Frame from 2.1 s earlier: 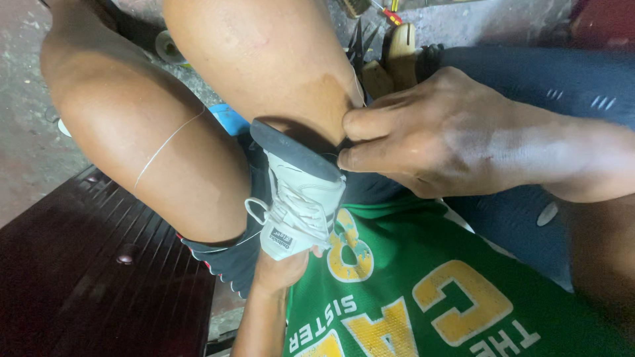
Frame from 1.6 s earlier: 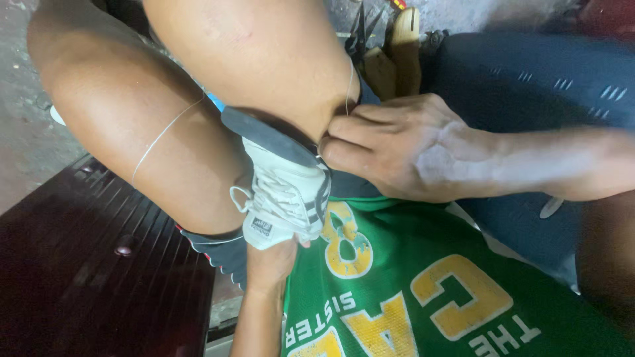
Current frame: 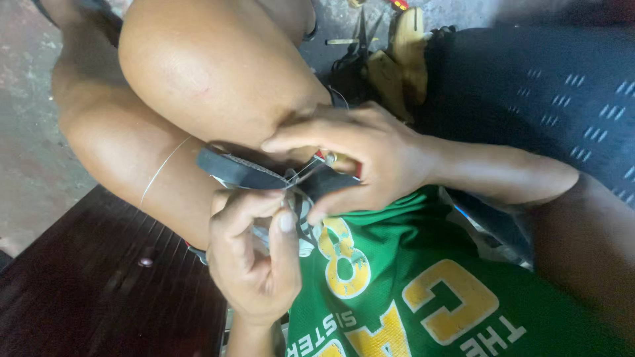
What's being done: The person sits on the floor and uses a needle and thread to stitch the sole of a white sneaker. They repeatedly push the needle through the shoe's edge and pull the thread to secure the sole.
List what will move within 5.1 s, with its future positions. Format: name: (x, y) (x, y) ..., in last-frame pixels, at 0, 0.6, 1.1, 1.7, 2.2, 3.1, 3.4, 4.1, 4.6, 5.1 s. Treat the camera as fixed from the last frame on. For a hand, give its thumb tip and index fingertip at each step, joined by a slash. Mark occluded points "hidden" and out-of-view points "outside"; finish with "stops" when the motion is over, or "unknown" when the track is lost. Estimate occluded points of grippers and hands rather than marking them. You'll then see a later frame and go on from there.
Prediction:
white sneaker with dark stripes and sole strip: (266, 190) (243, 190) (270, 205) (243, 195) (266, 209) (265, 204) (256, 213) (254, 233) (252, 204) (265, 207)
stitching awl with wooden handle: (335, 161) hidden hidden hidden hidden (312, 171) (291, 171) (289, 180) (291, 154) (312, 176)
white stitching thread: (301, 174) (307, 201) (309, 143) (299, 205) (289, 150) (304, 173) (290, 171) (279, 173) (284, 134) (296, 164)
left hand: (283, 212)/(268, 200) (319, 201)/(270, 154) (319, 210)/(249, 174) (320, 201)/(274, 165) (323, 201)/(243, 163) (276, 261)/(244, 254) (258, 260)/(255, 276) (267, 268)/(275, 294) (274, 298)/(279, 305) (285, 238)/(283, 223)
right hand: (309, 222)/(282, 156) (319, 207)/(316, 197) (393, 53)/(391, 29) (318, 212)/(313, 202) (350, 56)/(339, 27) (296, 210)/(256, 155) (278, 206)/(237, 161) (281, 209)/(247, 183) (277, 199)/(247, 164) (281, 210)/(259, 168)

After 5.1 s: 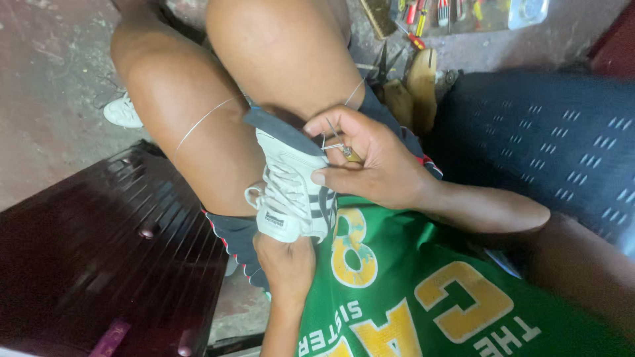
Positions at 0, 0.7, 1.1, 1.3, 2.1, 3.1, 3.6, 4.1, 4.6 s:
white sneaker with dark stripes and sole strip: (293, 178) (292, 184) (286, 194) (284, 204) (277, 222) (284, 219) (291, 238) (282, 206) (287, 219)
stitching awl with wooden handle: (349, 153) (332, 132) (321, 117) (331, 149) (384, 102) (341, 118) (319, 127) (290, 108) (428, 124)
white stitching thread: (331, 145) (211, 134) (295, 126) (312, 159) (306, 137) (330, 64) (346, 77) (334, 78) (313, 119)
left hand: (300, 217)/(300, 203) (311, 240)/(300, 218) (290, 239)/(275, 207) (282, 244)/(269, 212) (266, 252)/(261, 234) (285, 233)/(279, 220) (293, 274)/(285, 252) (329, 239)/(320, 216) (284, 241)/(279, 202)
right hand: (314, 179)/(302, 136) (310, 181)/(282, 112) (314, 146)/(286, 104) (322, 170)/(305, 141) (358, 133)/(350, 138) (327, 111)/(336, 139) (282, 150)/(302, 154) (279, 127)/(290, 150) (369, 125)/(351, 108)

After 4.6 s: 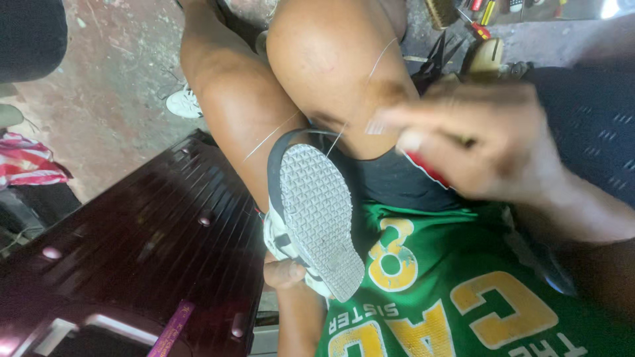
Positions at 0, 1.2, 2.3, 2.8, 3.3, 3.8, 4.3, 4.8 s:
white sneaker with dark stripes and sole strip: (313, 218) (307, 211) (319, 202) (339, 194) (345, 185) (328, 190) (344, 188) (340, 197)
stitching awl with wooden handle: (461, 141) (343, 175) hidden (378, 155) (393, 147) hidden hidden hidden
white stitching thread: (342, 129) (251, 149) (251, 149) (251, 149) (240, 150) (247, 137) (241, 141) (234, 141)
left hand: (310, 240)/(306, 200) (313, 260)/(312, 215) (347, 234)/(346, 226) (231, 250)/(214, 250) (287, 253)/(278, 248) (315, 236)/(324, 232) (344, 222)/(350, 219) (345, 236)/(351, 225)
right hand: (399, 139)/(381, 121) (376, 203)/(333, 182) (321, 166)/(316, 145) (381, 153)/(375, 148) (397, 153)/(393, 147) (392, 172)/(373, 168) (425, 179)/(395, 167) (417, 187)/(388, 176)

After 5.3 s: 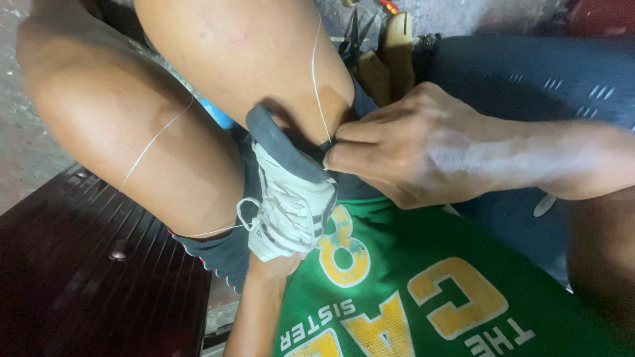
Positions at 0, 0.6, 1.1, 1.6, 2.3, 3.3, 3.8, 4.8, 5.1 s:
white sneaker with dark stripes and sole strip: (291, 190) (281, 198) (268, 196) (255, 151) (298, 207) (318, 181) (300, 190) (285, 195) (289, 179)
stitching awl with wooden handle: hidden (333, 146) hidden hidden (378, 156) hidden hidden (339, 135) (339, 134)
white stitching thread: (156, 139) (163, 150) (331, 130) (336, 132) (336, 176) (226, 152) (354, 155) (327, 122) (323, 127)
left hand: (305, 218)/(299, 204) (295, 226)/(285, 208) (247, 265)/(257, 240) (322, 152)/(315, 146) (282, 208)/(256, 158) (404, 198)/(353, 108) (280, 221)/(251, 190) (260, 297)/(255, 297) (304, 225)/(295, 216)
right hand: (357, 169)/(338, 160) (337, 169)/(373, 131) (361, 132)/(408, 90) (349, 164)/(378, 122) (358, 186)/(356, 182) (386, 150)/(367, 113) (365, 142)/(322, 115) (308, 174)/(286, 138) (305, 172)/(284, 131)

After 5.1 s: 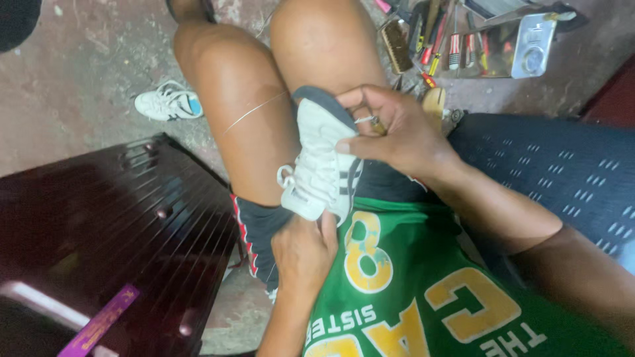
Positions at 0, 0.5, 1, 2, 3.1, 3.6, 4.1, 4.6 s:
white sneaker with dark stripes and sole strip: (325, 159) (310, 180) (314, 165) (314, 184) (303, 194) (303, 192) (310, 168) (310, 179)
stitching awl with wooden handle: (376, 124) (375, 141) (350, 129) (356, 60) (344, 130) (350, 123) hidden hidden
white stitching thread: (363, 119) (340, 144) (369, 87) (252, 103) (379, 79) stops
left hand: (326, 213)/(318, 205) (309, 208)/(310, 192) (322, 218)/(322, 193) (348, 241)/(340, 214) (284, 222)/(295, 172) (305, 237)/(299, 189) (324, 223)/(323, 176) (340, 225)/(334, 203)
right hand: (342, 151)/(332, 116) (354, 175)/(336, 92) (342, 160)/(330, 119) (338, 75)/(343, 97) (350, 163)/(328, 137) (370, 166)/(339, 139) (378, 144)/(342, 120) (380, 136)/(347, 117)

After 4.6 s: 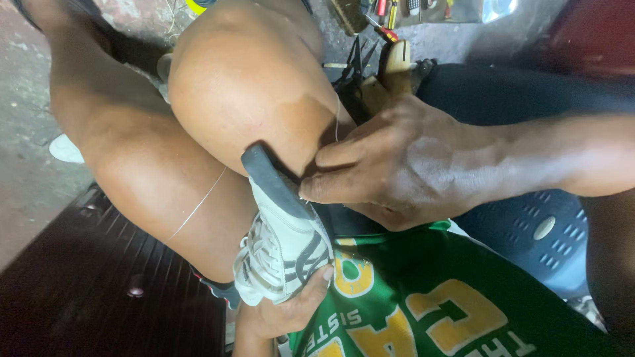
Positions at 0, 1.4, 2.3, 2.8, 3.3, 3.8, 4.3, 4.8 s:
white sneaker with dark stripes and sole strip: (283, 233) (315, 231) (286, 214) (311, 187) (309, 200) (288, 203) (279, 219) (281, 210)
white stitching thread: (198, 203) (179, 216) (149, 246) (171, 183) (178, 191) (175, 193) (338, 166) (333, 177)
left hand: (326, 274)/(315, 255) (269, 289)/(259, 293) (291, 256)/(296, 247) (313, 229)/(314, 217) (321, 241)/(316, 221) (301, 239)/(293, 224) (285, 262)/(284, 240) (322, 229)/(304, 227)
right hand: (350, 200)/(308, 191) (368, 179)/(356, 177) (379, 196)/(366, 199) (410, 187)/(375, 185) (396, 192)/(370, 190) (366, 185)/(347, 181) (345, 153)/(387, 117) (358, 193)/(390, 153)

